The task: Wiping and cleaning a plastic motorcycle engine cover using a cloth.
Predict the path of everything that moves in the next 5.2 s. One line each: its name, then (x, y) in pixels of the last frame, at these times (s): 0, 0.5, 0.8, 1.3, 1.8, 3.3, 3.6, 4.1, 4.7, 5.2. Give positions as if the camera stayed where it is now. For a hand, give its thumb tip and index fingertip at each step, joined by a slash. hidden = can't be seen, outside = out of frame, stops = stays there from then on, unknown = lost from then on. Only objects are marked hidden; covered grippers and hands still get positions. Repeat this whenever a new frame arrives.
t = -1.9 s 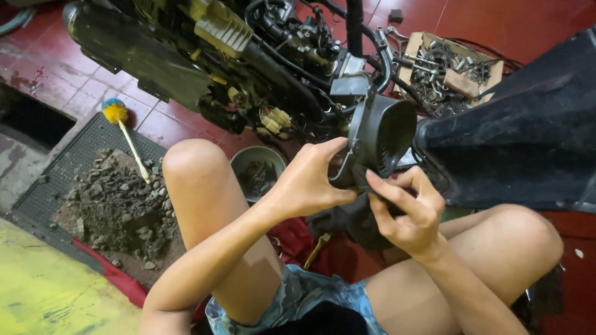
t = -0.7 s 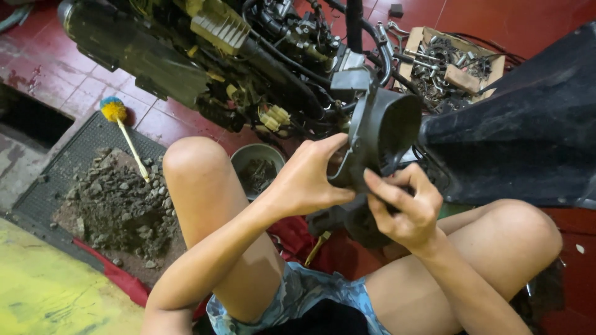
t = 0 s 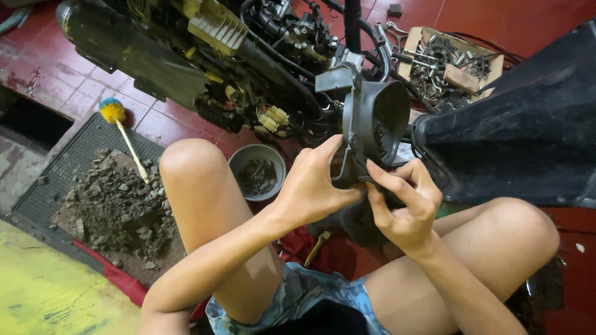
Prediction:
dark gray plastic engine fan cover: (371, 121) (366, 118) (366, 118) (367, 118) (363, 120) (367, 124) (367, 125) (369, 127) (374, 130) (379, 133)
dark cleaning cloth: (369, 212) (367, 209) (371, 199) (368, 199) (372, 202) (365, 210) (365, 211) (365, 213) (371, 215) (373, 215)
left hand: (366, 191)/(354, 157) (367, 185)/(358, 147) (366, 185)/(355, 150) (367, 184)/(355, 150) (364, 180)/(353, 153) (360, 191)/(348, 165) (361, 191)/(346, 166) (359, 193)/(344, 168) (360, 200)/(344, 171) (364, 207)/(349, 175)
right hand: (371, 175)/(368, 165) (375, 175)/(368, 163) (363, 182)/(369, 164) (372, 175)/(377, 147) (385, 178)/(384, 167) (377, 173)/(368, 171) (376, 172)/(367, 171) (375, 174)/(368, 174) (374, 182)/(373, 181) (376, 192)/(375, 189)

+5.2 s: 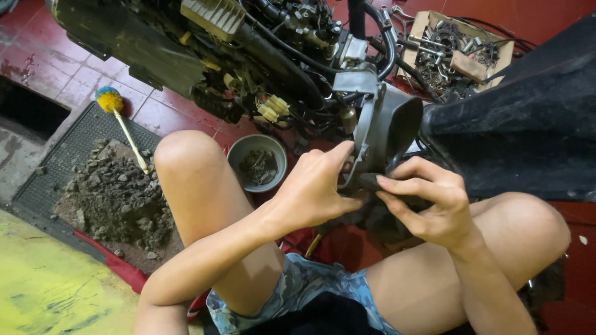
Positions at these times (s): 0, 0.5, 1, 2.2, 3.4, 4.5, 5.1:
dark gray plastic engine fan cover: (385, 126) (383, 118) (385, 115) (387, 127) (392, 134) (394, 134) (388, 135)
dark cleaning cloth: (377, 212) (381, 212) (383, 213) (388, 211) (392, 219) (385, 221) (388, 213)
left hand: (368, 204)/(353, 170) (380, 192)/(357, 159) (382, 190)/(361, 162) (380, 202)/(359, 174) (369, 200)/(366, 171) (366, 205)/(366, 172) (371, 197)/(368, 172)
right hand: (380, 188)/(379, 185) (376, 179)/(379, 169) (379, 181)/(381, 168) (388, 179)/(388, 165) (394, 194)/(395, 174) (388, 200)/(391, 184) (396, 190)/(402, 171)

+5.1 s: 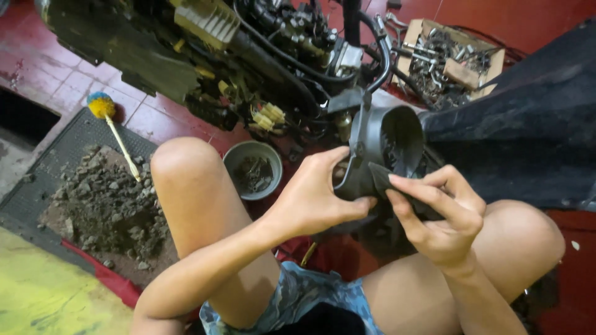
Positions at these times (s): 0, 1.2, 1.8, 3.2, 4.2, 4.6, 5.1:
dark gray plastic engine fan cover: (384, 141) (416, 116) (407, 105) (395, 107) (397, 109) (394, 104) (393, 103)
dark cleaning cloth: (384, 220) (385, 231) (377, 232) (370, 231) (372, 232) (369, 233) (367, 237)
left hand: (367, 204)/(364, 179) (361, 205)/(382, 140) (358, 201)/(374, 138) (358, 193)/(371, 127) (362, 199)/(371, 142) (361, 200)/(374, 152) (364, 202)/(377, 159)
right hand: (391, 196)/(397, 178) (395, 205)/(394, 195) (386, 207)/(385, 194) (387, 206)/(394, 191) (389, 204)/(389, 199) stops

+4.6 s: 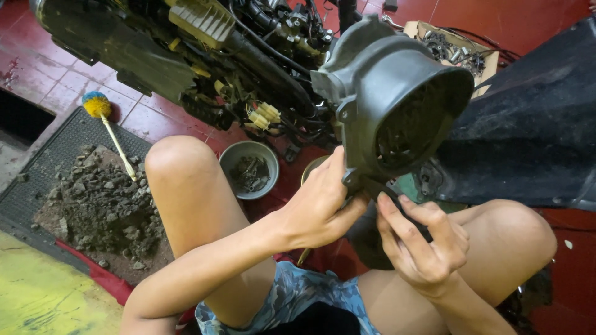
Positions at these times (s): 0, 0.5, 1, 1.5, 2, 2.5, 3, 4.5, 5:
dark gray plastic engine fan cover: (396, 104) (395, 103) (393, 103) (405, 112) (412, 120) (413, 106) (399, 102) stops
dark cleaning cloth: (370, 233) (367, 237) (366, 238) (372, 227) (375, 231) (381, 241) (378, 242) (377, 244) (383, 243)
left hand: (361, 200)/(375, 151) (365, 202)/(378, 159) (362, 202)/(379, 160) (365, 189)/(380, 134) (364, 193)/(382, 131) (375, 207)/(387, 159) (374, 208)/(387, 152) (378, 209)/(388, 160) (375, 207)/(384, 160)
right hand: (387, 202)/(387, 199) (386, 206)/(386, 199) (381, 205)/(383, 196) (388, 195)/(396, 181) (392, 202)/(399, 187) (398, 218)/(400, 199) (393, 219)/(389, 201) (389, 218)/(388, 207) (397, 218)/(392, 206)

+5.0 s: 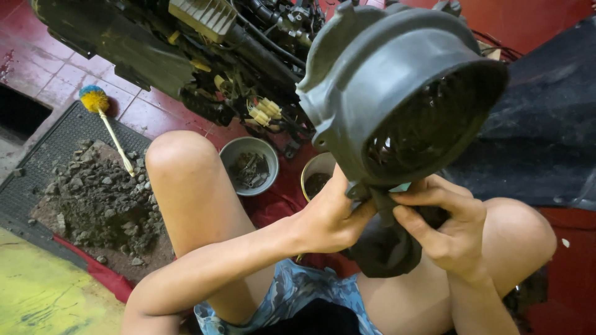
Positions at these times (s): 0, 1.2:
left hand: (377, 204)/(388, 156) (373, 194)/(384, 143)

